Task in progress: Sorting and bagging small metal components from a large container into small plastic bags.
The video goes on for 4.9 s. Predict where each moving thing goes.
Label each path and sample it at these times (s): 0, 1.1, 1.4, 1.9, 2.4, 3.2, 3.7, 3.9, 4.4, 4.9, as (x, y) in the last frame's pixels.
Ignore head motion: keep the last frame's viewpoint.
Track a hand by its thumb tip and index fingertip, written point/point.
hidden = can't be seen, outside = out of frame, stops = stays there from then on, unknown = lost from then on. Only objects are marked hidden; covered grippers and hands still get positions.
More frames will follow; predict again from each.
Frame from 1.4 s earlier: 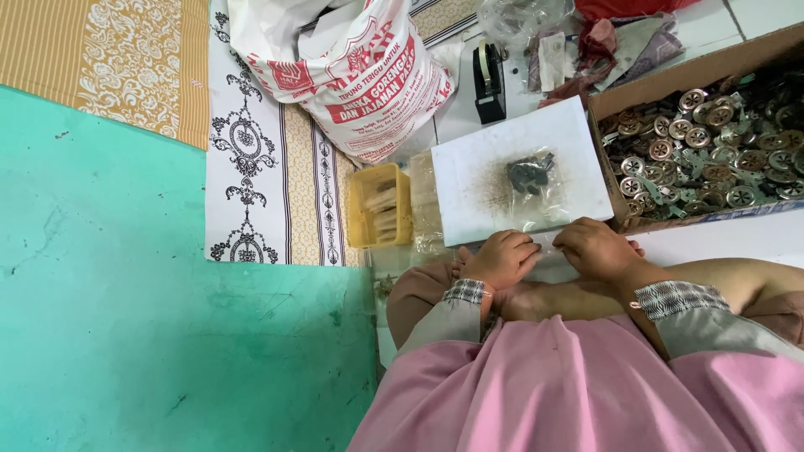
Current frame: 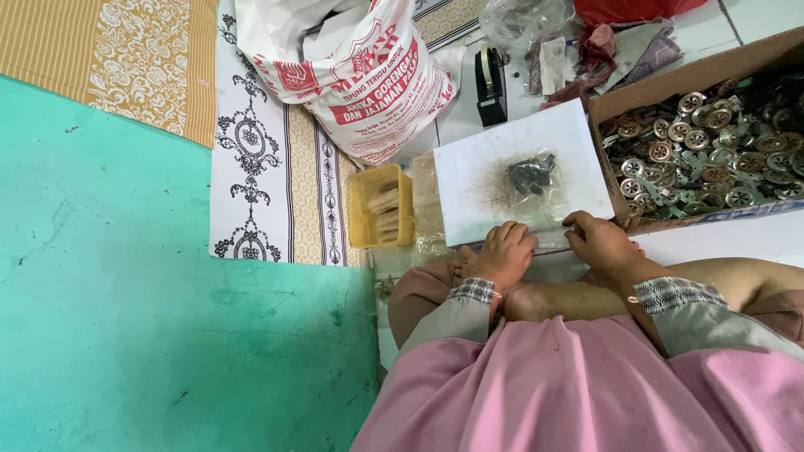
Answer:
left hand: (529, 252)/(530, 242) (532, 249)/(525, 243) (531, 251)/(526, 241) (531, 250)/(524, 245) (532, 250)/(526, 244) (532, 249)/(526, 244) (529, 246)/(528, 228) (527, 244)/(528, 219) (535, 258)/(536, 240) (539, 252)/(540, 236)

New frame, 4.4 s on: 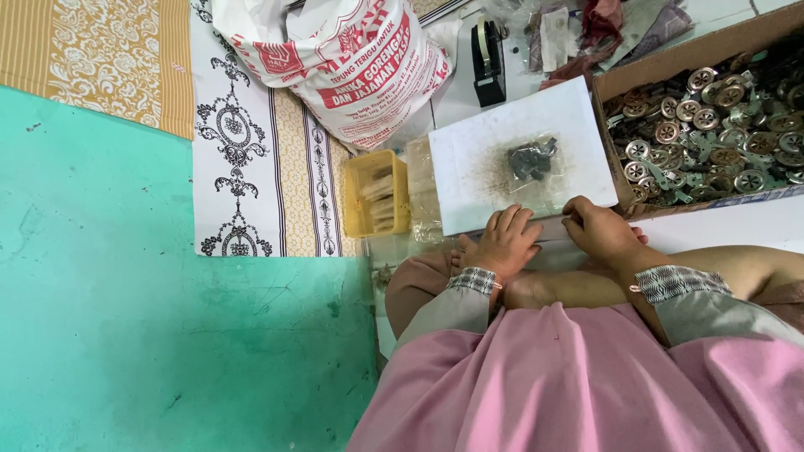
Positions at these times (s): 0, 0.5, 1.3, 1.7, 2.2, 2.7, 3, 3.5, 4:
right hand: (569, 221)/(569, 211) (566, 217)/(565, 209) (552, 233)/(557, 221) (555, 225)/(559, 223) (561, 223)/(555, 217) (562, 224)/(556, 214) (564, 224)/(558, 214) stops

